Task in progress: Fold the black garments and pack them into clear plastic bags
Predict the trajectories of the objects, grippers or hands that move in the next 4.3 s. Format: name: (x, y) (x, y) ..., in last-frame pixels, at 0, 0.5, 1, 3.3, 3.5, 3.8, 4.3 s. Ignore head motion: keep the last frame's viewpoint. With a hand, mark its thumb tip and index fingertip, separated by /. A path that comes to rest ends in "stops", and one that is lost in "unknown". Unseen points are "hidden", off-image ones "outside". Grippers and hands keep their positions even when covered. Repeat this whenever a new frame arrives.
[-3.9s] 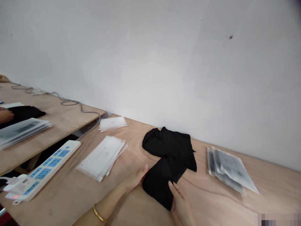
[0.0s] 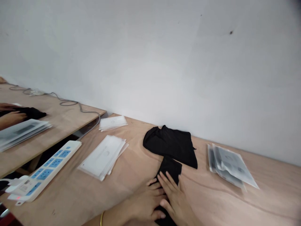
black garment: (167, 185) (168, 184) (166, 186) (171, 179) (169, 179) (177, 172) (176, 172)
clear plastic bag with logo: (102, 156) (102, 156) (102, 156) (102, 156) (102, 156) (101, 155) (126, 156)
left hand: (167, 222)/(175, 198) (165, 223)/(173, 197) (166, 183)/(169, 197) (163, 165)/(162, 160) (156, 165)/(156, 162) (114, 157)/(114, 156) (130, 159)/(132, 161)
right hand: (163, 195)/(163, 173) (169, 201)/(169, 181) (176, 200)/(169, 199) (179, 176)/(177, 166) unknown

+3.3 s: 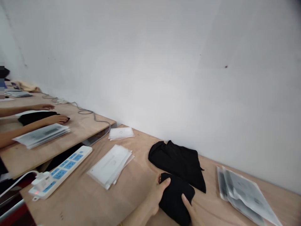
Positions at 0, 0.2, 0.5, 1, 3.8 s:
black garment: (176, 198) (175, 196) (182, 192) (182, 192) (163, 199)
clear plastic bag with logo: (110, 164) (110, 164) (109, 162) (132, 166) (164, 191)
left hand: (168, 179)/(167, 175) (162, 179)/(161, 176) (121, 166)/(120, 165) (136, 170)/(137, 173) (141, 196)/(150, 198)

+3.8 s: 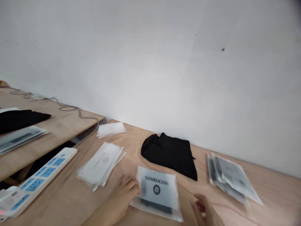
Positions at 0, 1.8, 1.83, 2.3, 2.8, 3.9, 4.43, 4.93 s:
black garment: (169, 154) (169, 154) (169, 154) (170, 152) (166, 185) (158, 197) (162, 196) (161, 190)
clear plastic bag with logo: (157, 191) (248, 174) (248, 173) (257, 184) (257, 184) (257, 184) (257, 184) (273, 187)
left hand: (133, 196)/(144, 197) (146, 174)/(147, 163) (146, 174)/(147, 164) (149, 155)/(152, 156) (147, 181)/(148, 182) (147, 167)/(152, 170) (164, 208)/(168, 182) (163, 204)/(167, 180)
right hand: (188, 199)/(189, 196) (245, 186)/(243, 195) (246, 188)/(243, 197) (192, 170)/(190, 169) (186, 190)/(183, 186) (192, 184)/(185, 181) (197, 195)/(195, 178) (274, 206)/(277, 196)

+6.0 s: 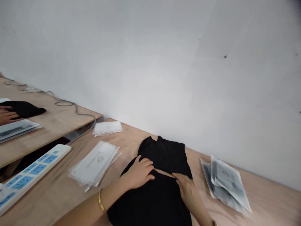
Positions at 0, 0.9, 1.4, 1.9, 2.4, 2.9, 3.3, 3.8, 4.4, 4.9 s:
black garment: (153, 200) (160, 200) (158, 197) (161, 178) (158, 185) (165, 190) (166, 189) (166, 189) (168, 195) (172, 205)
left hand: (155, 178)/(157, 171) (140, 193)/(145, 190) (134, 176)/(132, 170) (135, 163)/(132, 161) (134, 161)/(130, 151) (145, 188)/(151, 177) (145, 197)/(150, 179) (142, 190)/(150, 181) (161, 180)/(163, 179) (170, 185)/(166, 183)
right hand: (177, 182)/(170, 176) (191, 207)/(188, 208) (186, 189)/(188, 189) (155, 181)/(159, 166) (138, 195)/(144, 173) (163, 186)/(162, 178) (147, 187)/(153, 171) (145, 186)/(154, 170) (173, 194)/(167, 188) (180, 204)/(180, 212)

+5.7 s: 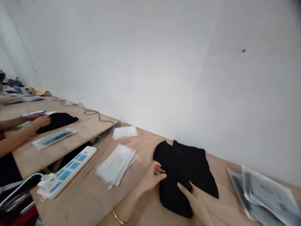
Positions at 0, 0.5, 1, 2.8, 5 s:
black garment: (176, 191) (186, 193) (180, 200) (165, 205) hidden
clear plastic bag with logo: (116, 163) (116, 162) (158, 184) (161, 202) hidden
left hand: (158, 173)/(156, 167) (125, 166)/(123, 168) (172, 189)/(172, 192) outside (163, 209)/(170, 191)
right hand: (182, 184)/(180, 177) (188, 184)/(190, 182) (182, 192)/(179, 183) (178, 211)/outside unknown

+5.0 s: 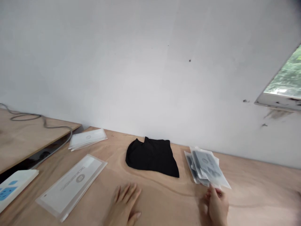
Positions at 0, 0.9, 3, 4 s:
black garment: (153, 156) (153, 156) (147, 197) (146, 185)
left hand: (135, 212)/(141, 190) (137, 215)/(142, 195) (128, 195)/(132, 188) (141, 158)/(143, 156)

